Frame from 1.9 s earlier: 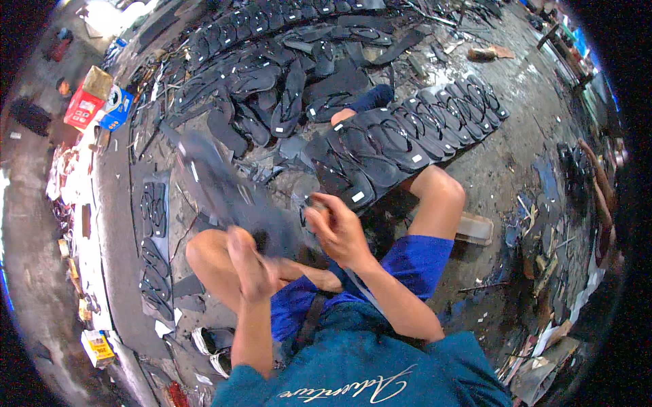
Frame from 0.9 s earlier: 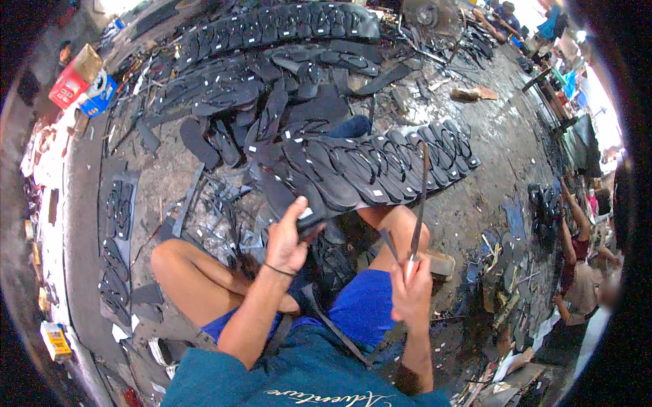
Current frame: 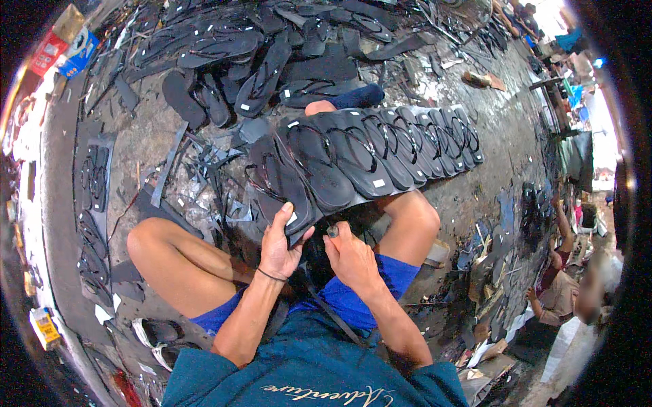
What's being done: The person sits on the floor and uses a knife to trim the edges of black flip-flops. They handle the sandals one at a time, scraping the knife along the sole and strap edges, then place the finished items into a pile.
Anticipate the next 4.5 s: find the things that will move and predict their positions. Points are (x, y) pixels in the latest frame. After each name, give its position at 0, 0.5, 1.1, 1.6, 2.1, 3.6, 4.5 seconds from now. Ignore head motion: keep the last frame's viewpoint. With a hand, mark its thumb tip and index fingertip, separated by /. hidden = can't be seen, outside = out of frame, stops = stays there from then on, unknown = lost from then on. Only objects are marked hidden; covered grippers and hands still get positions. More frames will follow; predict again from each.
long knife with orange handle: (312, 198) (296, 173) (259, 133) (253, 246) (243, 329) (289, 354) (295, 315)
black flip-flop: (278, 185) (277, 192) (216, 227) (171, 327) (218, 353) (283, 402) (230, 291)
left hand: (286, 205)/(296, 208) (281, 210)/(291, 211) (253, 282)/(245, 256) (119, 292)/(120, 272) (163, 300)/(176, 282) (286, 395)/(283, 356) (228, 287)/(242, 279)
right hand: (327, 240)/(338, 234) (319, 221)/(315, 200) (257, 170)/(264, 174) (302, 299)/(301, 283) (293, 351)/(293, 335) (304, 365)/(285, 332) (337, 353)/(341, 340)

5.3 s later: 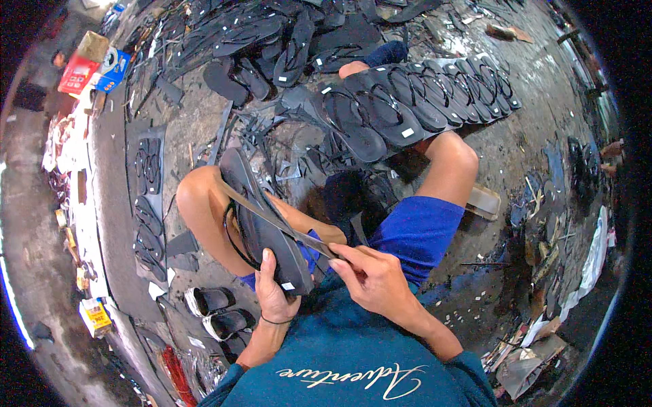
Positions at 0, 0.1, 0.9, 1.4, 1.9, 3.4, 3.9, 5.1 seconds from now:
long knife with orange handle: (285, 228) (273, 221) (262, 98) (290, 251) (269, 235) (307, 255) (407, 171) (352, 133)
black flip-flop: (263, 224) (261, 226) (282, 252) (257, 280) (275, 290) (272, 235) (229, 36) hidden
black flip-flop: (352, 123) (352, 123) (352, 123) (352, 123) (352, 123) (352, 123) (352, 123) (327, 121)
left hand: (260, 249)/(285, 246) (260, 253)/(283, 249) (255, 197)/(254, 187) (218, 224)/(234, 217) (284, 256)/(292, 239) (274, 245)/(300, 242) (234, 77)/(254, 72) (336, 124)/(349, 139)
right hand: (336, 266)/(336, 250) (322, 254)/(322, 238) (302, 196)/(303, 179) (353, 283)/(355, 263) (369, 269)/(368, 242) (356, 294)/(360, 276) (405, 234)/(405, 213) (366, 183)/(374, 186)

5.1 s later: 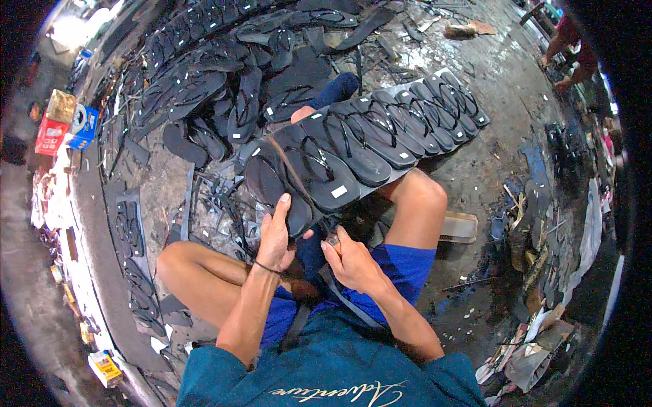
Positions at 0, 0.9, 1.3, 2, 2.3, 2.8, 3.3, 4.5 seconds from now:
long knife with orange handle: (306, 195) (270, 155) (478, 213) (465, 255) (457, 217) (286, 314) (250, 304) (276, 329)
rubber sheet of attached flip-flops: (377, 134) (385, 122) stops
black flip-flop: (277, 190) (269, 216) (211, 235) (238, 252) (240, 261) (228, 284) (233, 288) (244, 337)
left hand: (285, 194)/(301, 205) (265, 230)/(285, 236) (224, 261)/(227, 243) (250, 270)/(256, 259) (255, 284)/(266, 271) (222, 299)/(252, 298) (234, 306)/(254, 303) (176, 297)/(194, 279)
right hand: (325, 246)/(335, 244) (267, 204)/(270, 189) (466, 244)/(458, 232) (449, 271)/(456, 266) (440, 249)/(453, 239) (350, 346)/(343, 329) (309, 335)/(302, 318) (327, 355)/(324, 340)

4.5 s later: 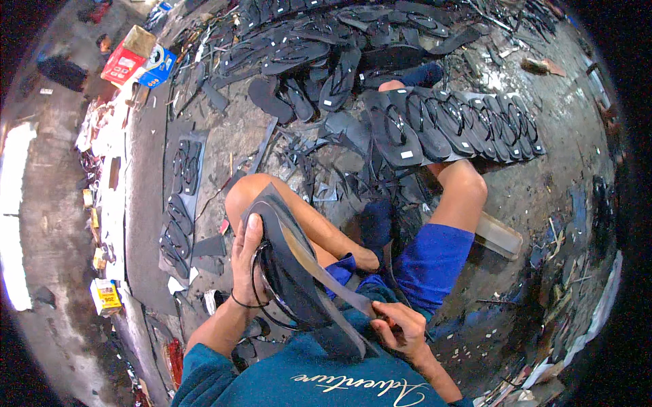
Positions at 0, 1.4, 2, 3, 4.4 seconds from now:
long knife with orange handle: (331, 283) (332, 294) (347, 161) (343, 252) (295, 166)
black flip-flop: (301, 280) (317, 313) (331, 262) (310, 240) (291, 281)
left hand: (246, 217)/(267, 209) (326, 314)/(333, 286) (324, 310)/(294, 268) (308, 251)/(326, 246) (250, 220)/(276, 220)
right hand: (372, 323)/(376, 304) (412, 322)/(413, 302) (387, 265)/(382, 221) (381, 304)/(388, 289) (348, 231)/(353, 210)

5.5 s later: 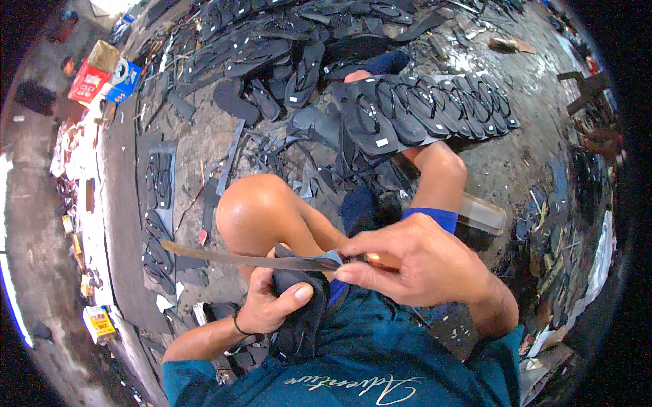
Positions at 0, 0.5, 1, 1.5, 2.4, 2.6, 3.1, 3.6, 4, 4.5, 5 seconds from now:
long knife with orange handle: (280, 263) (299, 169) (340, 238) (336, 270) (393, 180) (432, 182) (382, 165) (367, 144) (353, 132) (356, 143) (331, 116)
black flip-flop: (301, 305) (260, 248) (274, 217) (283, 237) (239, 95) hidden hidden hidden hidden hidden hidden
black flip-flop: (368, 119) (368, 119) (368, 119) (368, 119) (368, 119) (368, 119) (337, 108) (342, 119) (343, 131) (344, 132) (252, 131)
left hand: (308, 287)/(314, 260) (296, 273)/(311, 257) (280, 212)/(291, 197) (285, 244)/(309, 244) (260, 136)/(278, 137) (372, 137)/(378, 140) (342, 122)/(346, 130) (340, 137)/(345, 139) (341, 151)/(350, 152) (341, 151)/(348, 149) (221, 215)/(197, 192)
right hand: (350, 276)/(347, 254) (360, 253)/(337, 222) (379, 290)/(387, 272) (379, 314)/(382, 295) (392, 237)/(396, 217) (413, 237)/(425, 214) (387, 220)/(392, 208) (375, 189)/(385, 184) (369, 178)/(374, 177) (343, 154)/(349, 149) (336, 132)/(333, 133)

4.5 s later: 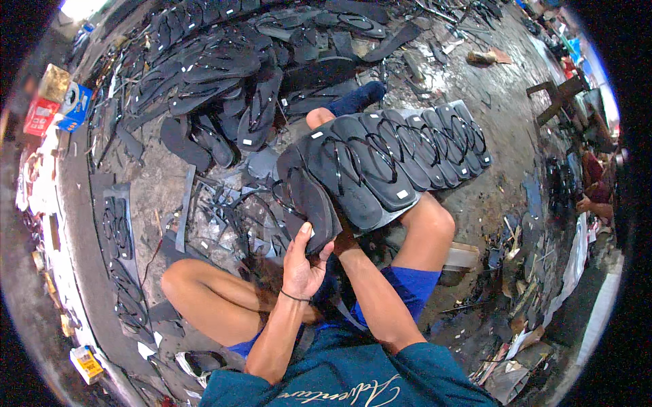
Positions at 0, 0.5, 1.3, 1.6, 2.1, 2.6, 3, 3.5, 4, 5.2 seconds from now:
long knife with orange handle: (321, 191) (292, 176) (277, 359) (255, 333) (299, 370) (281, 390) (242, 386) (403, 239) (328, 330) (234, 312)
rubber sheet of attached flip-flops: (392, 158) (403, 149) stops
black flip-flop: (309, 201) (201, 246) (266, 379) (276, 384) (267, 403) outside (302, 404) (139, 282) (248, 323) (236, 330)
left hand: (306, 226)/(314, 220) (191, 335)/(161, 319) (207, 347)/(212, 326) (231, 357)/(231, 331) (251, 384)/(242, 365) (296, 403)/(290, 386) (308, 399)/(307, 376) (132, 367)/(125, 333) (268, 332)/(279, 330) (243, 359)/(262, 352)
right hand: (307, 206)/(313, 198) (299, 198)/(295, 194) (333, 375)/(331, 363) (303, 356)/(302, 338) (366, 378)/(364, 367) (359, 401)/(354, 385) (323, 392)/(308, 373) (411, 310)/(408, 287) (370, 368)/(375, 354) (291, 335)/(286, 320)

